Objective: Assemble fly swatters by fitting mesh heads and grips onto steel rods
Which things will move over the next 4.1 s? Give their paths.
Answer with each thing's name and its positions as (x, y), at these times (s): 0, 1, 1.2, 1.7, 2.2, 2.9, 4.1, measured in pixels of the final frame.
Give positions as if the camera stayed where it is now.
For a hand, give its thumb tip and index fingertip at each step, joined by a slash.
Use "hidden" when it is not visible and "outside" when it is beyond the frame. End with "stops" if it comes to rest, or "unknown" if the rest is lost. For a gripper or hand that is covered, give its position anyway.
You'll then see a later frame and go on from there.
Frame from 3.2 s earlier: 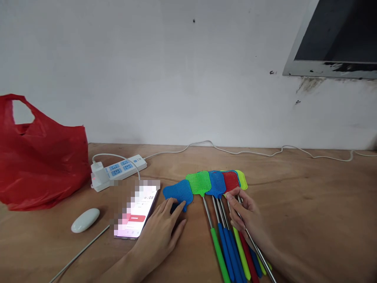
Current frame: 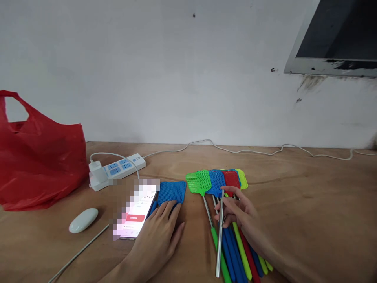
steel rod: (220, 233) (190, 234) (200, 243) (200, 243) (200, 243) (220, 245) (221, 243)
green mesh swatter head: (199, 182) (199, 182) (199, 182) (199, 182) (200, 170) (200, 166) (206, 162)
green swatter grip: (218, 250) (218, 250) (218, 250) (224, 262) (244, 247) (247, 239) (256, 238)
steel rod: (208, 212) (208, 212) (208, 212) (210, 213) (218, 203) (220, 197) (227, 196)
left hand: (181, 222)/(183, 207) (188, 233)/(183, 244) (187, 239)/(187, 251) (185, 238)/(189, 247) (179, 261)/(200, 252) (194, 282)/(222, 254) (197, 244)/(206, 228)
right hand: (223, 197)/(220, 191) (215, 224)/(217, 222) (213, 228)/(219, 230) (216, 229)/(220, 232) (221, 211)/(227, 218) (222, 201)/(228, 212) (226, 200)/(218, 193)

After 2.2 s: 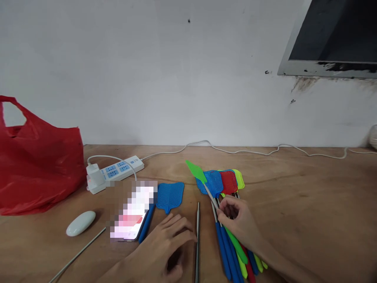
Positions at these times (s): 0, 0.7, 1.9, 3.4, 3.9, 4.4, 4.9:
steel rod: (198, 242) (214, 243) stops
green mesh swatter head: (196, 171) (197, 167) (202, 163) (186, 212) (186, 202) (187, 208) (194, 196)
green swatter grip: (237, 245) (239, 237) (247, 235) (260, 270) (265, 267) (260, 259) (258, 259)
steel rod: (214, 204) (216, 197) (222, 196) (227, 243) (231, 237) (234, 215) (236, 214)
left hand: (175, 262)/(196, 252) (191, 282)/(218, 253) (193, 244)/(202, 228) (184, 212)/(181, 242) (181, 208)/(180, 232) (181, 206)/(176, 234) (180, 206)/(181, 201)
right hand: (218, 212)/(223, 218) (217, 201)/(224, 212) (222, 200)/(215, 193) (205, 228)/(216, 248) (207, 218)/(213, 242) (220, 197)/(217, 208) (217, 198)/(208, 205)

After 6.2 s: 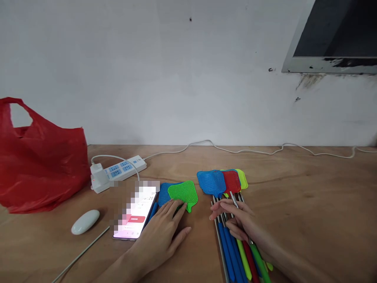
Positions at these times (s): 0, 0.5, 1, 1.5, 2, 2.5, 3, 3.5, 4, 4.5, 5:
green swatter grip: (261, 263) (257, 261) (217, 239) (206, 233) (197, 229) (192, 229) (184, 231) (166, 211) (155, 218) stops
steel rod: (239, 211) (239, 213) (245, 208) (237, 207) (227, 205) (224, 205) (237, 201) (230, 211) (227, 213) (212, 220) (200, 225)
left hand: (189, 228)/(191, 208) (187, 225)/(189, 206) (188, 227)/(190, 206) (182, 218)/(186, 201) (197, 236)/(193, 240) (195, 235)/(185, 248) (187, 234)/(188, 236) (167, 210)/(172, 193) (186, 229)/(193, 232) (192, 235)/(194, 241) (192, 235)/(183, 247)
right hand: (219, 201)/(213, 210) (221, 198)/(214, 211) (238, 189)/(232, 211) (229, 189)/(230, 209) (222, 201)/(221, 205) (220, 205)/(217, 206) (240, 186)/(240, 192) (231, 192)/(231, 199) (233, 189)/(228, 196) (229, 193)/(221, 202) (216, 208)/(214, 210)

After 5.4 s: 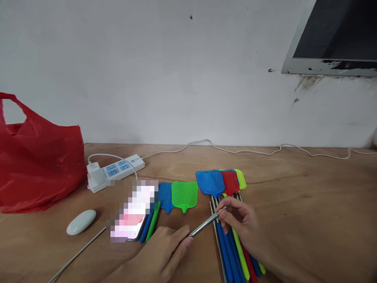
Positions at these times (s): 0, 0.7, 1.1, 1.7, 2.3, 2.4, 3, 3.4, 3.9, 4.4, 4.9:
steel rod: (204, 224) (210, 221) (208, 219) (203, 222) (201, 236) (201, 237) (200, 237) (202, 238) (197, 231) (200, 230) (201, 219)
left hand: (192, 239)/(184, 256) (194, 235)/(181, 260) (194, 235)/(181, 258) (192, 233)/(185, 250) (187, 239)/(179, 256) (187, 239)/(177, 259) (182, 244)/(171, 255) (178, 239)/(173, 259) (176, 238)/(165, 256) (187, 234)/(181, 248) (194, 229)/(187, 244)
right hand: (217, 208)/(216, 213) (222, 205)/(222, 211) (223, 201)/(220, 206) (211, 219)/(209, 221) (215, 232)/(218, 244) (217, 231)/(221, 245) (221, 232)/(235, 248) (229, 231)/(225, 237) (236, 225)/(229, 226) (228, 225)/(231, 242) (222, 193)/(217, 201)

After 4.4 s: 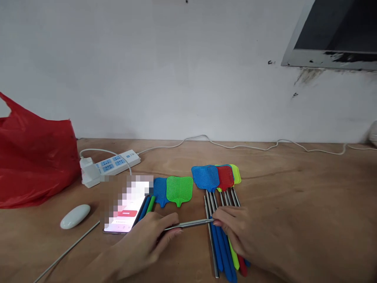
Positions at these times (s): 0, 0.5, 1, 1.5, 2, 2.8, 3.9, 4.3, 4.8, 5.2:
steel rod: (192, 224) (193, 213) (200, 230) (204, 233) (198, 236) stops
steel rod with blue grip: hidden hidden hidden hidden hidden (223, 232) (246, 220) (247, 227) stops
left hand: (178, 228)/(173, 241) (186, 223)/(179, 237) (188, 237)/(189, 234) (196, 256)/(213, 225) (195, 253)/(210, 220) (194, 255)/(209, 224) (193, 251)/(208, 228) (192, 250)/(208, 228) (191, 250)/(207, 230) (191, 246)/(204, 230)
right hand: (219, 219)/(221, 235) (214, 188)/(210, 196) (218, 191)/(215, 202) (217, 195)/(215, 204) (214, 206)/(221, 210) (218, 208)/(223, 214) (223, 185)/(222, 199) (219, 189)/(226, 205) (216, 192)/(224, 212) (217, 189)/(219, 203)

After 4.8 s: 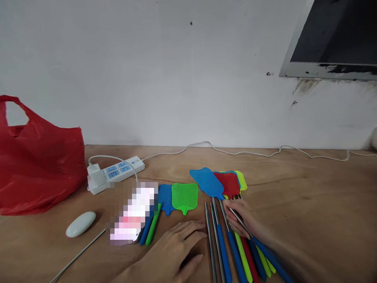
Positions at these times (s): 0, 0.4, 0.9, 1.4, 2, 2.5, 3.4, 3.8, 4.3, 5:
blue mesh swatter head: (207, 182) (211, 182) (200, 191) (191, 197) (181, 199) (187, 202) (180, 199) (179, 199) (176, 197) (181, 198)
steel rod with blue grip: (254, 239) (257, 238) (260, 245) (263, 258) (258, 246) (258, 243) (258, 245) (259, 241) (259, 238) (256, 239)
left hand: (200, 260)/(215, 239) (200, 256)/(213, 239) (180, 202)/(185, 207) (181, 202)/(178, 216) (173, 194)/(169, 206) (191, 226)/(195, 215) (173, 218)/(186, 205) (181, 217)/(185, 202) (179, 215)/(183, 202) (183, 220)/(190, 207)
right hand: (223, 199)/(232, 220) (225, 195)/(226, 210) (221, 207)/(234, 229) (215, 216)/(234, 237) (223, 201)/(233, 222) (223, 199)/(233, 219) (225, 198)/(234, 218) (226, 197)/(233, 214) (229, 193)/(234, 211) (229, 192)/(232, 209)

